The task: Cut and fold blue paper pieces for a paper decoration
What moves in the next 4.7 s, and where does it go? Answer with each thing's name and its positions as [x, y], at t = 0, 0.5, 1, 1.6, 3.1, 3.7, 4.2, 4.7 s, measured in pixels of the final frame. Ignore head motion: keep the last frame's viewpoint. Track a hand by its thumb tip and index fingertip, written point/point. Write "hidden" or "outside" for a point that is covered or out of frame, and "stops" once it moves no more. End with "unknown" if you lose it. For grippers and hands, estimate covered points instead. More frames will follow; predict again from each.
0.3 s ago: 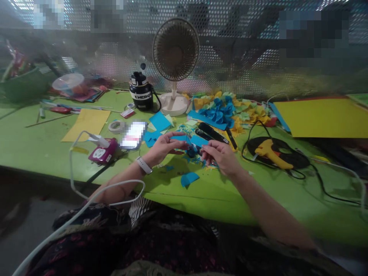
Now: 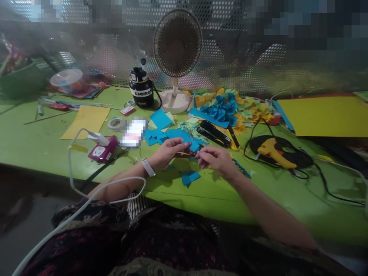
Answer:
small folded blue paper piece: [194, 146] [192, 156] [194, 147] [193, 149] [195, 152] stops
left hand: [193, 144]/[185, 148] [195, 152]/[188, 154] [195, 153]/[194, 155] [195, 154]/[194, 158] [196, 156]/[195, 159] [198, 159]/[193, 161] stops

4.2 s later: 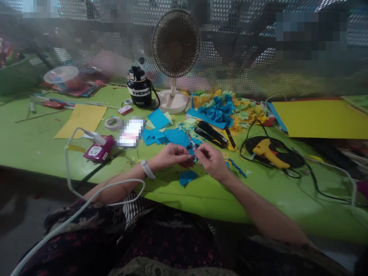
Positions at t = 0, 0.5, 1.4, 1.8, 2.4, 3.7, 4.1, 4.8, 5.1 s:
small folded blue paper piece: [191, 153] [191, 152] [190, 152] [192, 149] [186, 144] [193, 146] [192, 144] [185, 139] [185, 139]
black-handled scissors: hidden hidden hidden hidden [195, 149] [219, 132] [212, 136] [195, 149] [195, 150]
left hand: [195, 158]/[189, 161] [195, 157]/[188, 160] [194, 156]/[187, 160] [194, 149]/[188, 153] [189, 140]/[183, 142] [194, 153]/[189, 152] [193, 150]/[189, 152] [185, 135]/[180, 139] [186, 137]/[181, 141]
right hand: [192, 150]/[199, 156] [192, 151]/[197, 157] [191, 152]/[196, 160] [191, 150]/[195, 156] [194, 152]/[199, 149] [198, 146]/[211, 130] [195, 147]/[205, 131] [187, 158]/[190, 151] [187, 158]/[189, 151]

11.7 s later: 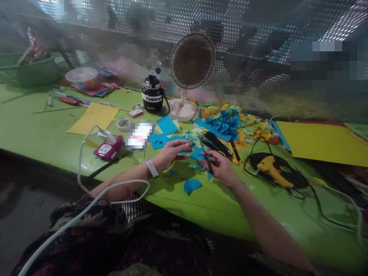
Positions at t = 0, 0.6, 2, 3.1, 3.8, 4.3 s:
small folded blue paper piece: [192, 145] [195, 150] stops
left hand: [192, 143]/[189, 143] [196, 150]/[190, 149] [196, 151]/[189, 152] [195, 149]/[188, 150] stops
right hand: [197, 162]/[200, 157] [194, 169]/[196, 162] [196, 170]/[197, 165] stops

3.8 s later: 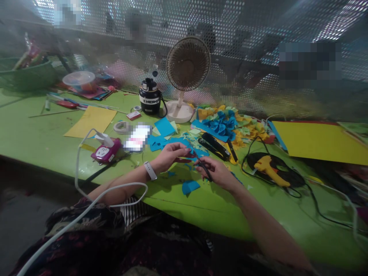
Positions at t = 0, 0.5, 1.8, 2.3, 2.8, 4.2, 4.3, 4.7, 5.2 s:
small folded blue paper piece: [191, 152] [191, 152] [192, 155] [189, 151] [198, 157] [196, 157] [196, 158] [197, 159] [198, 171]
black-handled scissors: [202, 164] [203, 164] [236, 152] [235, 156] [237, 161] stops
left hand: [191, 150]/[185, 151] [191, 149]/[185, 151] [191, 155]/[192, 150] [192, 154]/[191, 146] [196, 156]/[197, 149] [196, 162]/[195, 154] [194, 158]/[196, 155] [194, 159]/[194, 157] [196, 168]/[199, 167]
right hand: [192, 171]/[195, 167] [193, 170]/[195, 167] [232, 154]/[239, 154] [230, 149]/[232, 149] [202, 156]/[204, 159] [199, 159]/[205, 164] [199, 161]/[205, 165] [200, 160]/[206, 164] [198, 178]/[203, 178]

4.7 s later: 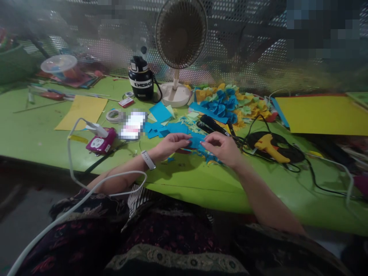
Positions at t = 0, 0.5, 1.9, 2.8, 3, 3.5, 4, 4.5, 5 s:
small folded blue paper piece: [196, 142] [197, 154] [197, 143] [197, 142] [197, 144] [196, 143] [184, 136] [179, 131] [180, 139]
black stapler: [213, 126] [213, 126] [213, 126] [213, 126] [213, 126] [213, 126] [212, 127] [212, 122] [198, 157]
left hand: [192, 143]/[193, 140] [195, 151]/[198, 150] [194, 145]/[194, 140] [194, 145]/[193, 140] [195, 147]/[191, 148] [192, 145]/[188, 143] [184, 138]/[179, 136] [178, 129]/[172, 128] [178, 141]/[174, 138]
right hand: [199, 143]/[205, 146] [198, 161]/[203, 161] [199, 149]/[204, 149] [194, 149]/[204, 152] [196, 149]/[207, 153] [197, 149]/[204, 151] [214, 127]/[217, 121] [213, 125]/[212, 119] [201, 161]/[197, 154]

